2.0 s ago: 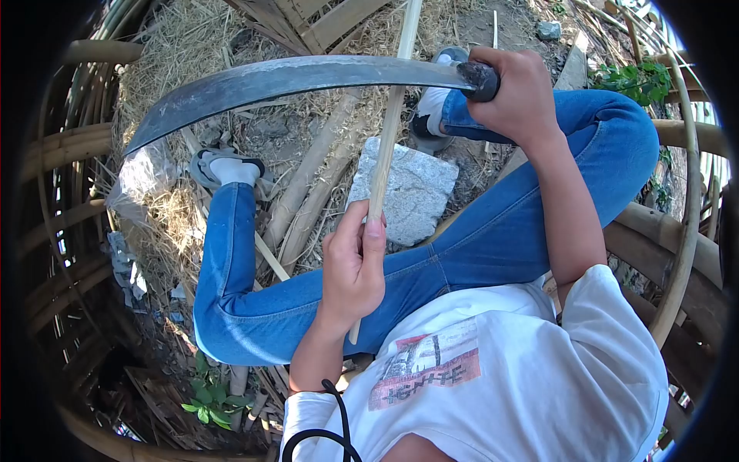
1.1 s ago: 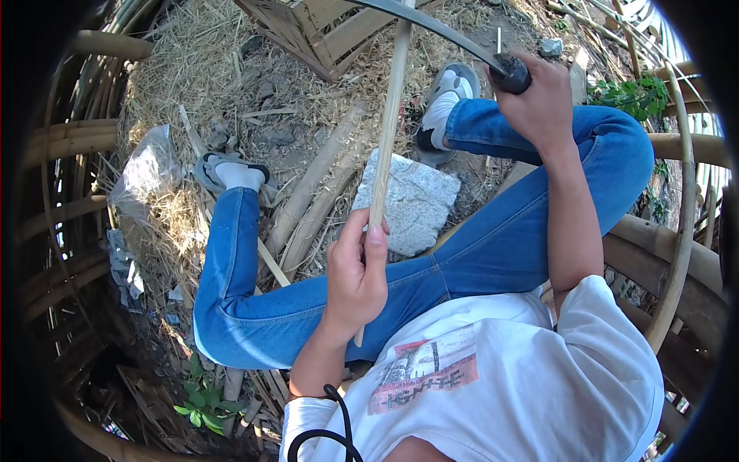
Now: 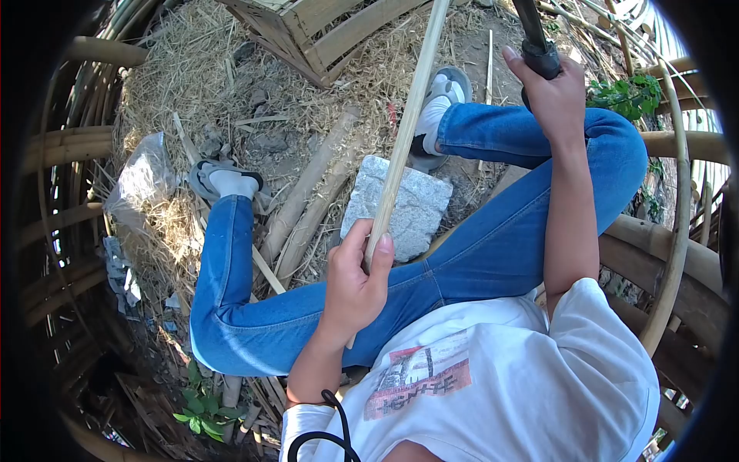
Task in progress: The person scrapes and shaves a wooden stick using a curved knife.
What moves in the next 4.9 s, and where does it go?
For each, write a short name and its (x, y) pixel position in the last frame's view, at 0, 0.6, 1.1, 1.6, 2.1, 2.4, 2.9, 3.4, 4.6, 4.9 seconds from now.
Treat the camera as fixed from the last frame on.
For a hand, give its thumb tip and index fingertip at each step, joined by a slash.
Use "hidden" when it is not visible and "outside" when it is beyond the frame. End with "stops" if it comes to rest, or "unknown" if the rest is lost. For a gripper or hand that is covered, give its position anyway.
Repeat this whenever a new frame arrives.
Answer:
curved knife with black handle: (530, 23) (344, 49) (313, 181) (314, 224) (318, 233) (315, 232) (323, 164) (299, 192) (309, 209) (310, 198)
thin pale wooden stick: (400, 156) (352, 174) (344, 193) (346, 187) (352, 186) (350, 185) (358, 189) (350, 198) (354, 175) (350, 166)
left hand: (390, 238)/(387, 238) (360, 222)/(362, 208) (340, 218)/(373, 222) (348, 218)/(371, 228) (357, 219)/(372, 231) (353, 219)/(370, 230) (354, 224)/(377, 240) (353, 221)/(373, 237) (356, 222)/(372, 235) (354, 226)/(371, 241)
right hand: (505, 53)/(518, 68) (438, 111)/(449, 102) (417, 173)/(414, 163) (415, 207)/(407, 195) (417, 207)/(414, 189) (413, 203)/(410, 184) (421, 161)/(422, 142) (404, 186)/(394, 171) (407, 182)/(405, 162) (411, 167)/(414, 149)

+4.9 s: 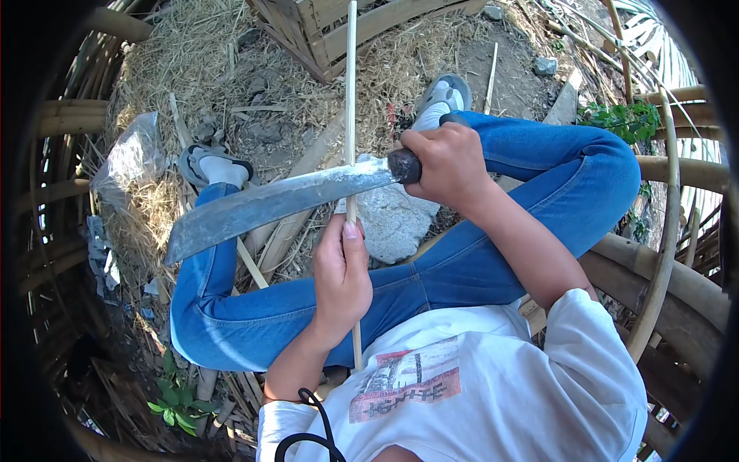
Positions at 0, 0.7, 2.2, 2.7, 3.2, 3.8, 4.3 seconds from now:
curved knife with black handle: (306, 191) (296, 140) (537, 42) (493, 36) (476, 44) (463, 45) (454, 46)
thin pale wooden stick: (351, 162) (366, 177) (430, 176) (374, 186) (390, 198) (360, 190) (325, 180)
left hand: (350, 223)/(365, 239) (360, 234)/(373, 248) (378, 257)/(383, 270) (359, 229)/(374, 245) (396, 253)/(393, 241) (361, 226)/(373, 232) (327, 217)/(350, 218)
right hand: (411, 169)/(416, 151) (420, 149)/(413, 134) (512, 62)/(517, 74) (472, 81)/(486, 89) (471, 103)/(478, 104) (463, 109)/(471, 107) (458, 108)/(465, 106)

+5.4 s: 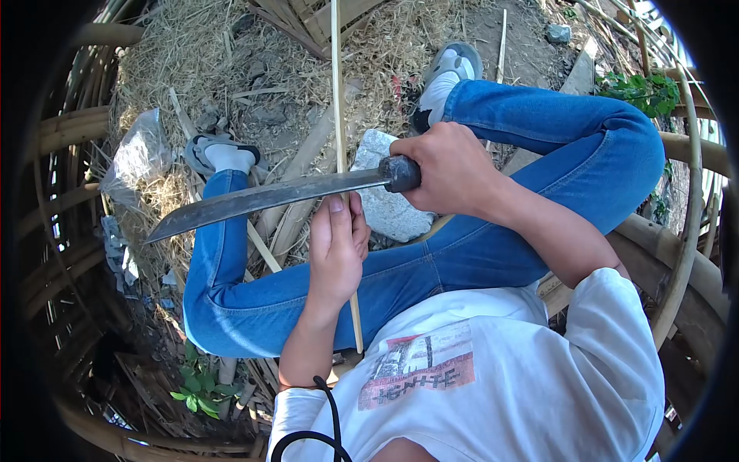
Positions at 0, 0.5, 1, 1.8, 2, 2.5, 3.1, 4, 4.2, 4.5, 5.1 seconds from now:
curved knife with black handle: (300, 189) (307, 190) (311, 173) (307, 175) (311, 175) (342, 65) (472, 18) outside (484, 3) (488, 4) outside
thin pale wooden stick: (342, 165) (352, 162) (349, 183) (361, 184) (364, 182) (382, 173) (381, 174) (388, 166) (386, 169) (386, 168) (342, 168)
left hand: (335, 192)/(361, 210) (341, 190)/(368, 211) (339, 196)/(367, 214) (352, 204)/(377, 225) (355, 202)/(379, 224) (370, 219)/(388, 240) (362, 229)/(371, 248) (362, 241)/(364, 260) (357, 242)/(362, 262) (356, 241)/(363, 262) (345, 217)/(344, 223)
right hand: (408, 179)/(406, 165) (413, 168)/(410, 148) (421, 154)/(416, 133) (420, 159)/(411, 142) (424, 154)/(422, 137) (465, 97)/(455, 64) (501, 54)/(502, 37) (527, 46)/(531, 27) (526, 44)/(527, 25) (529, 41)/(534, 25) (463, 67)/(478, 67)

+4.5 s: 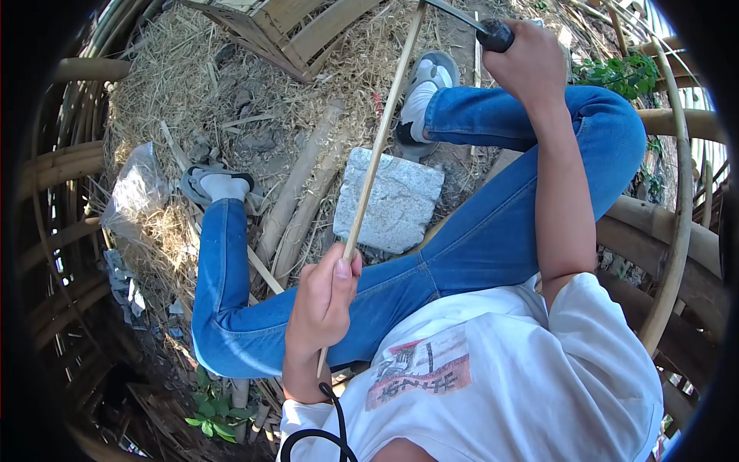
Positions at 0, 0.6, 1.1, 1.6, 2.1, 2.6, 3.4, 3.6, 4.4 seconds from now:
curved knife with black handle: (450, 12) (398, 15) (403, 24) (393, 29) (385, 31) (369, 38) (390, 39) (410, 34) (376, 42)
thin pale wooden stick: (367, 185) (328, 189) (365, 182) (364, 183) (309, 188) (324, 198) (259, 203) (177, 239) (224, 346)
left hand: (345, 257)/(355, 275) (334, 235)/(335, 241) (373, 247)/(363, 241) (362, 249)/(361, 246) (323, 230)/(325, 235) (336, 237)/(339, 236) (263, 231)/(286, 235) (208, 262)/(224, 253) (251, 261)/(270, 280)
right hand: (493, 43)/(497, 25) (430, 78)/(446, 76) (427, 97)/(438, 90) (423, 101)/(435, 95) (421, 102)/(434, 96) (417, 108)/(431, 100) (416, 100)/(432, 93) (421, 93)/(436, 91) (411, 108)/(420, 105)

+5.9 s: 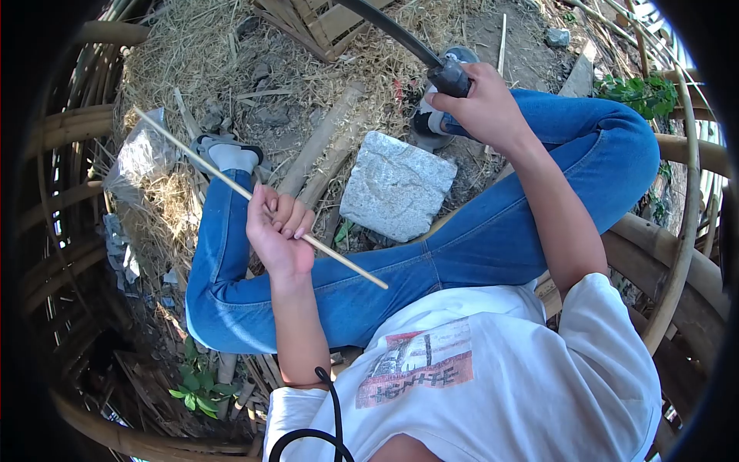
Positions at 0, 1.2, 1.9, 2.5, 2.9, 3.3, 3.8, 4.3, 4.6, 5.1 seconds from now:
curved knife with black handle: (395, 31) (305, 204) (308, 208) (317, 163) (322, 97) (304, 158) (316, 163) (327, 127) (355, 40) (319, 146)
thin pale wooden stick: (256, 201) (346, 173) (351, 168) (352, 179) (362, 182) (360, 182) (367, 175) (363, 179) (376, 181) (367, 177)
left hand: (252, 184)/(269, 207) (344, 189)/(360, 208) (351, 188)/(364, 210) (350, 193)/(363, 219) (355, 196)/(369, 224) (356, 194)/(372, 219) (359, 190)/(371, 218) (353, 198)/(364, 229) (364, 205)/(375, 236) (362, 196)/(374, 224)
right hand: (430, 97)/(441, 92) (407, 191)/(400, 177) (407, 179)/(405, 164) (416, 150)/(413, 132) (424, 128)/(416, 109) (406, 163)/(398, 150) (421, 155)/(409, 133) (431, 123)/(421, 103) (451, 89)/(445, 65) (421, 146)/(412, 129)

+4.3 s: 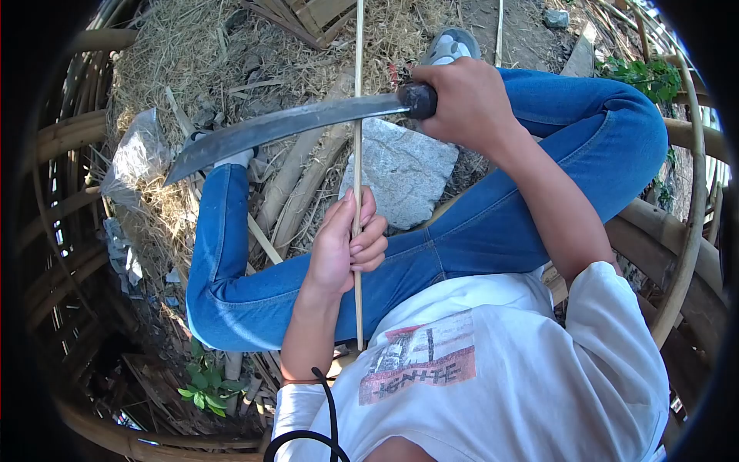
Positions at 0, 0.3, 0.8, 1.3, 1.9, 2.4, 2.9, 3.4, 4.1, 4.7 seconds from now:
curved knife with black handle: (318, 114) (343, 22) (310, 135) (314, 139) (318, 115) (401, 12) (313, 106) (321, 105) (364, 72) (351, 45)
thin pale wooden stick: (358, 167) (372, 168) (362, 165) (365, 160) (359, 166) (373, 166) (373, 164) (377, 166) (373, 179) (375, 128)
left hand: (347, 187)/(361, 220) (360, 194)/(373, 227) (357, 185)/(372, 214) (358, 183)/(371, 215) (351, 188)/(366, 218) (363, 202)/(378, 232) (367, 197)/(377, 227) (370, 193)/(379, 223) (370, 194)/(381, 224) (368, 162)/(379, 195)
right hand: (428, 105)/(417, 84) (448, 68)/(440, 45) (419, 129)/(408, 112) (423, 122)/(413, 101) (429, 105)/(418, 75) (459, 56)/(456, 38) (431, 108)/(412, 83) (439, 98)/(425, 69) (449, 77)/(439, 50) (450, 55)/(444, 32)

